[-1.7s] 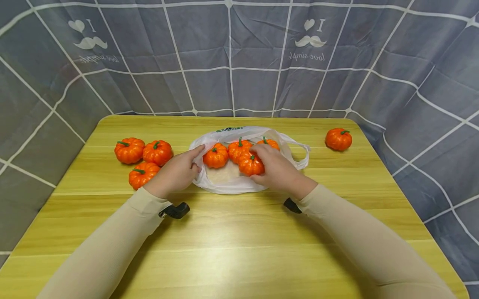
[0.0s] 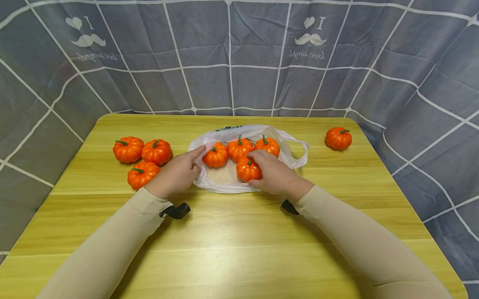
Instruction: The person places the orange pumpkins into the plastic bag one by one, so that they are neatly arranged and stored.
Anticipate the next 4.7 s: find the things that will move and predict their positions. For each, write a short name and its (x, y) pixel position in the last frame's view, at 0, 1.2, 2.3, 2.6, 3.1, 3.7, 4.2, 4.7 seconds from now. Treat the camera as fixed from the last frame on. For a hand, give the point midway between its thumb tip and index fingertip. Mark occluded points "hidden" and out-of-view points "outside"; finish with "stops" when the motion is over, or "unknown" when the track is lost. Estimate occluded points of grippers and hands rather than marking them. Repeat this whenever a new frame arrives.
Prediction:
small orange pumpkin: (249, 169) (247, 172) (245, 172) (245, 172) (234, 174) (225, 175) stops

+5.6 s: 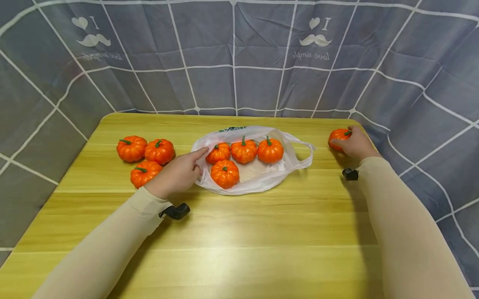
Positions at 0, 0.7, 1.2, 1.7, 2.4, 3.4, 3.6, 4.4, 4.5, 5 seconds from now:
small orange pumpkin: (340, 140) (329, 114) (266, 142) (253, 162) (248, 174) stops
white plastic bag: (246, 169) (246, 169) (246, 169) (243, 174) (238, 166) stops
left hand: (203, 156) (204, 155) (204, 154) (202, 151) (200, 151) (201, 152) (201, 153) (178, 149) (170, 151) (152, 167)
right hand: (339, 133) (325, 111) (261, 141) (248, 162) (243, 173) (243, 173) (243, 174) (282, 153) (286, 155) (289, 159)

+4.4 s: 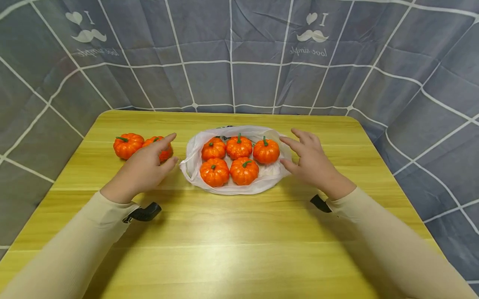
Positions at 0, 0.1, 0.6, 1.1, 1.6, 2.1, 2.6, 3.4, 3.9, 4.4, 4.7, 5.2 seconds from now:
small orange pumpkin: (143, 171) (143, 171) (143, 171) (150, 169) (156, 155) (240, 153) (274, 154) (275, 167) stops
white plastic bag: (234, 161) (234, 161) (234, 161) (234, 161) (234, 161) (262, 174) (252, 187) stops
left hand: (175, 146) (167, 148) (148, 164) (148, 169) (151, 155) (234, 149) (272, 153) (272, 167) (269, 168) stops
right hand: (279, 150) (284, 152) (286, 155) (290, 157) (291, 156) (291, 154) stops

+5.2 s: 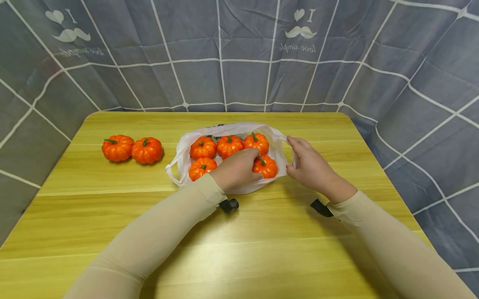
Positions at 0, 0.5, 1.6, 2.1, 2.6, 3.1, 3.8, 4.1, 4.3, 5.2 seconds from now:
small orange pumpkin: (117, 148) (117, 148) (117, 148) (115, 150) (113, 148) (111, 146) (176, 143) (196, 150) (199, 149) (207, 156)
white plastic bag: (244, 188) (243, 161) stops
left hand: (258, 170) (233, 149) (118, 142) (116, 144) unknown

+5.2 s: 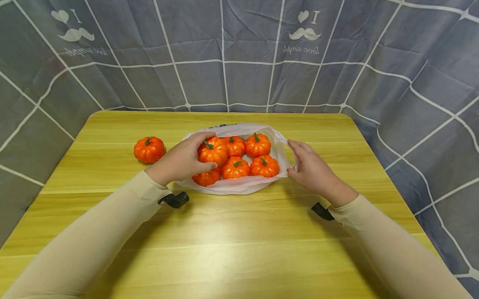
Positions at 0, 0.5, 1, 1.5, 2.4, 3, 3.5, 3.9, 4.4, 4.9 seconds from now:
right hand: (286, 154) (286, 155) (286, 155) (285, 156) (282, 160) (280, 163) (278, 165) stops

